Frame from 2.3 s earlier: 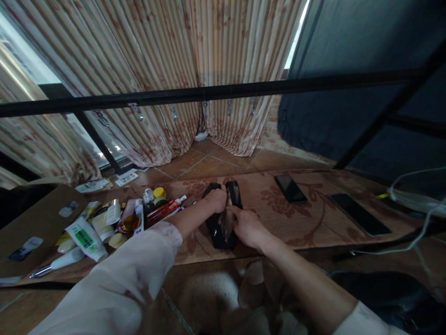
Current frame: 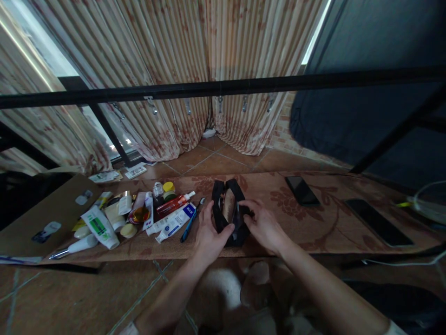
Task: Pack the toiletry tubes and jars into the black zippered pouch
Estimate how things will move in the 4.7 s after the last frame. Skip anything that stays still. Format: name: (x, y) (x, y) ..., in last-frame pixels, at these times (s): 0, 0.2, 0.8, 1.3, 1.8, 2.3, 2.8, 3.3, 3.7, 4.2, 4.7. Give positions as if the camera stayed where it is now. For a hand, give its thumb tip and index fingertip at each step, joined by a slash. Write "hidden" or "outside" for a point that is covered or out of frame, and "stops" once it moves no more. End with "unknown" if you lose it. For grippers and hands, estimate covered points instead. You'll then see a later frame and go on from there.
left hand: (230, 225)/(213, 201) (234, 230)/(214, 205) (228, 229)/(223, 221) (227, 234)/(226, 224) (230, 237)/(229, 231) (226, 238)/(227, 226) (225, 228)/(220, 215) (225, 228)/(220, 214) (227, 230)/(220, 215) (210, 232)/(203, 216) (194, 232)/(194, 224)
right hand: (248, 218)/(239, 204) (246, 220)/(242, 222) (238, 223)/(243, 224) (240, 225)/(239, 228) (235, 238)/(235, 232) (234, 226)/(239, 223) (243, 218)/(246, 221) (242, 219)/(247, 222) (242, 215)/(242, 216) (239, 212)/(238, 205) (244, 207)/(244, 199)

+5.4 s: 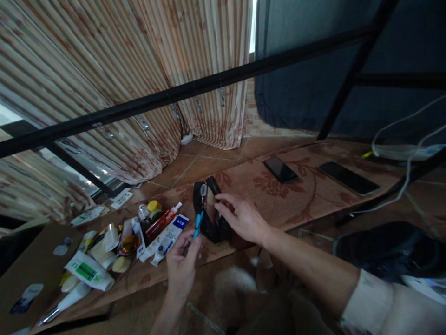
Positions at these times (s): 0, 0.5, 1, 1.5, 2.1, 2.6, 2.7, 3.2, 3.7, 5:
blue and black toothbrush: (199, 216) (209, 227) (206, 227) (207, 227) (207, 228) (207, 227) (207, 227) (208, 227) stops
left hand: (200, 238)/(198, 233) (208, 244)/(207, 237) (206, 243)/(205, 234) (207, 242)/(206, 235) (208, 243)/(207, 236) (208, 243)/(207, 237) (208, 243)/(207, 236) (208, 243)/(208, 237) stops
right hand: (218, 206)/(214, 204) (218, 204)/(218, 208) (224, 203)/(222, 211) (225, 201)/(222, 210) (226, 200)/(222, 210) (224, 198)/(222, 210) (224, 199)/(222, 210) (225, 197)/(222, 209) (228, 196)/(225, 208) (228, 192)/(226, 209)

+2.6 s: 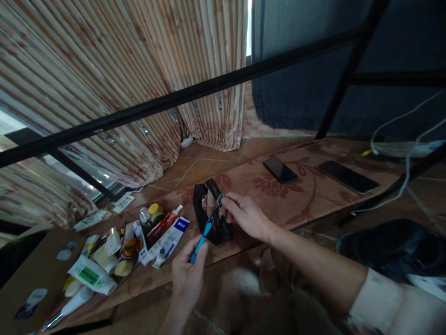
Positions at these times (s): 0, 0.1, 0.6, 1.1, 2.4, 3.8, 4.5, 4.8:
blue and black toothbrush: (207, 229) (207, 229) (208, 229) (211, 229) (211, 229) (211, 229) (212, 223) (225, 184)
left hand: (209, 244)/(208, 238) (209, 244)/(207, 238) (209, 245)/(209, 239) (212, 246)/(209, 240) (211, 247)/(211, 240) (212, 247)/(212, 240) (214, 241)/(211, 231) (201, 239)/(193, 227)
right hand: (223, 200)/(222, 212) (223, 201)/(222, 212) (224, 199)/(222, 211) (227, 197)/(225, 210) (227, 194)/(225, 211) (225, 198)/(224, 210) (213, 208)/(214, 212) (229, 178)/(230, 184)

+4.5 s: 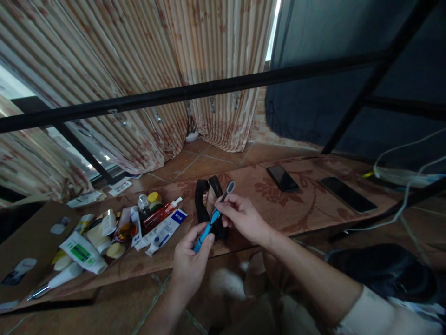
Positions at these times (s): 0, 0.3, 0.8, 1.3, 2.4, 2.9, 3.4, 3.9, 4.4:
blue and black toothbrush: (214, 218) (235, 182) (210, 206) (215, 210) (217, 208) (218, 207) (218, 208) (223, 206) (223, 208)
left hand: (213, 236)/(210, 226) (199, 232)/(192, 220) (209, 243)/(199, 222) (216, 239)/(205, 218) stops
right hand: (218, 203)/(217, 207) (238, 177)/(237, 183) (217, 195)/(216, 190) (227, 197)/(222, 196) (224, 210)/(224, 210) (230, 196)/(226, 192) (236, 196)/(233, 193) (238, 194)/(236, 192) (237, 188)/(237, 189)

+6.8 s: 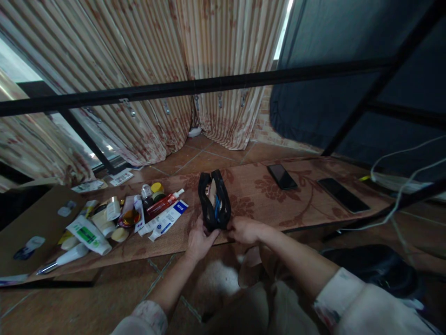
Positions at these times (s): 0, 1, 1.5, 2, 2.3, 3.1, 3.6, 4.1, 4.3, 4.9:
left hand: (217, 229)/(208, 216) (213, 228)/(209, 217) (213, 224)/(211, 218) (213, 223)/(210, 217) (214, 226)/(210, 221) (212, 226)/(213, 228) (213, 225)/(213, 229) (217, 225)/(213, 227) (218, 227)/(211, 224) (219, 227)/(211, 215)
right hand: (232, 235)/(233, 241) (214, 233)/(215, 240) (217, 231)/(215, 236) (216, 226)/(217, 234) (216, 229)/(216, 237) (217, 220)/(216, 225) (217, 211)/(216, 216) (219, 209)/(218, 216) (218, 210)/(220, 218) (240, 214)/(233, 210)

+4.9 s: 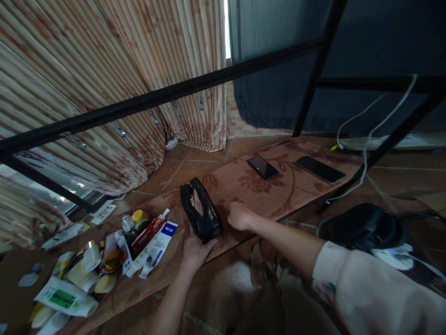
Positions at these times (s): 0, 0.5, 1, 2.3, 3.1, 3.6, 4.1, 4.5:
right hand: (230, 219)/(223, 217) (223, 235)/(222, 229) (223, 234)/(222, 226) (225, 236)/(224, 230) (225, 236)/(226, 230) (224, 237)/(225, 231) (224, 235)/(224, 229) (223, 230)/(226, 227)

